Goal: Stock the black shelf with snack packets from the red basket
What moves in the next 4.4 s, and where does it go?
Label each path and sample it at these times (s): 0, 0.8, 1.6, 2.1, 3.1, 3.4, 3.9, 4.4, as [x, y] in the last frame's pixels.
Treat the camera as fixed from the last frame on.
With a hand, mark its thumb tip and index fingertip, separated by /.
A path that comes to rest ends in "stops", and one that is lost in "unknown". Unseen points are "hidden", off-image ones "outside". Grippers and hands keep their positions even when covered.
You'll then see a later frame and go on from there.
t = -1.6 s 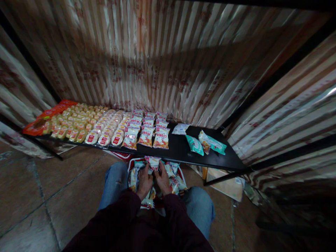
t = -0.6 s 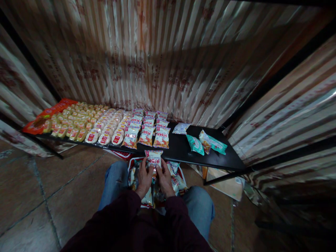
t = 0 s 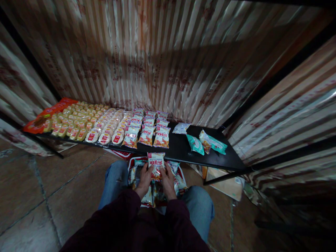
white snack packet with striped edges: [156, 165] [154, 161] [149, 163] [148, 162] [153, 158] [153, 159] [153, 158] [152, 154]
right hand: [161, 167]/[163, 160] [159, 166]/[159, 159] [157, 168]/[157, 161] [156, 168]/[156, 161] [157, 167]/[159, 159] [156, 166]/[158, 159] [156, 161]/[155, 157] [154, 154]/[154, 153]

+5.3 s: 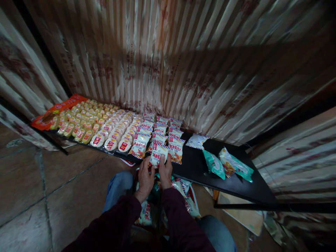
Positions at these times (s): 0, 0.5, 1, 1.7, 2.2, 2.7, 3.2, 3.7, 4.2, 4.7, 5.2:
white snack packet with striped edges: [159, 155] [158, 153] [159, 152] [158, 150] [159, 150] [158, 150] [158, 149] [157, 148] stops
left hand: [152, 166]/[151, 158] [152, 165]/[152, 157] [153, 167]/[157, 157] [154, 165]/[157, 156] [155, 165]/[157, 156] [157, 167]/[157, 156] [153, 166]/[155, 155] [146, 159]/[148, 150] [147, 156]/[146, 146] stops
right hand: [163, 155]/[163, 152] [163, 153]/[163, 150] [162, 153]/[164, 150] [160, 153]/[168, 147] [160, 153]/[168, 147] [161, 155]/[167, 147] [159, 151]/[160, 142] [158, 150]/[159, 143] [155, 150]/[158, 141] stops

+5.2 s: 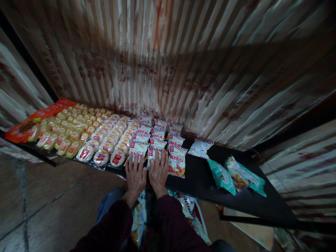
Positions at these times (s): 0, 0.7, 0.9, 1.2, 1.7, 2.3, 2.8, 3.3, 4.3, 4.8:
white snack packet with striped edges: [155, 157] [155, 158] [155, 158] [156, 160] [154, 165] stops
white snack packet with striped edges: hidden hidden hidden hidden hidden [173, 239] [168, 233] [168, 235] [165, 232] [166, 234]
left hand: [143, 168]/[143, 157] [144, 169]/[143, 158] [145, 171]/[144, 159] [145, 172]/[143, 160] [143, 192]/[144, 179] outside/[168, 231] [167, 247]/[166, 239] [166, 236]/[164, 231] unknown
right hand: [153, 160]/[156, 151] [153, 161]/[157, 151] [154, 163]/[158, 152] [157, 173]/[161, 161] [168, 193]/[167, 181] [186, 243]/[187, 226] [177, 247]/[176, 228] [179, 247]/[177, 229] [172, 241]/[175, 222] unknown

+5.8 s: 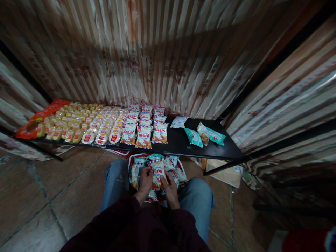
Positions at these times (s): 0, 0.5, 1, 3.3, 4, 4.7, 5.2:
white snack packet with striped edges: [158, 174] [157, 174] [156, 175] [155, 172] [161, 171] [162, 171] [163, 163]
right hand: [162, 176]/[163, 171] [163, 174]/[162, 169] [163, 174]/[161, 169] [157, 176]/[158, 170] [158, 174]/[164, 167] [167, 171]/[165, 167] [169, 165]/[164, 165]

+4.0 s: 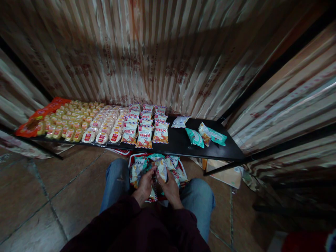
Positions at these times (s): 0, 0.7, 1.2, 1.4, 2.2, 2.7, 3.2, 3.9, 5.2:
white snack packet with striped edges: [161, 171] [163, 171] [164, 164] [164, 160] [165, 148] [165, 142] [164, 138] stops
left hand: [154, 170]/[156, 167] [159, 170]/[158, 167] [161, 166]/[159, 162] [162, 163]/[159, 157] [159, 149]/[158, 147] [159, 144]/[157, 137] [159, 144]/[159, 136] [162, 148]/[166, 137] [165, 144]/[166, 135]
right hand: [159, 175]/[164, 167] [168, 171]/[166, 167] [170, 166]/[165, 165] [170, 162]/[165, 162] [173, 149]/[168, 151] [172, 142]/[169, 143] [171, 139]/[169, 139] [169, 133]/[173, 130] [171, 121]/[167, 120]

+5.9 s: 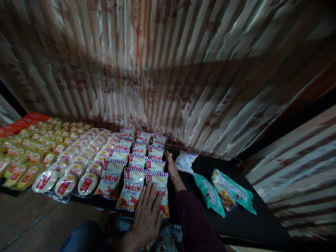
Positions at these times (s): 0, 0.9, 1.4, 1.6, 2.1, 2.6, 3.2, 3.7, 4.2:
left hand: [161, 209]/[163, 192] outside/[158, 248] outside/[127, 246] outside/[129, 249] outside/[131, 251] outside/[122, 233] outside/[123, 234] outside/[126, 246] outside/[140, 245]
right hand: [172, 153]/[166, 150] outside/[155, 242] outside outside outside outside/[160, 233] outside/[153, 239] outside/[159, 246] outside/[170, 249]

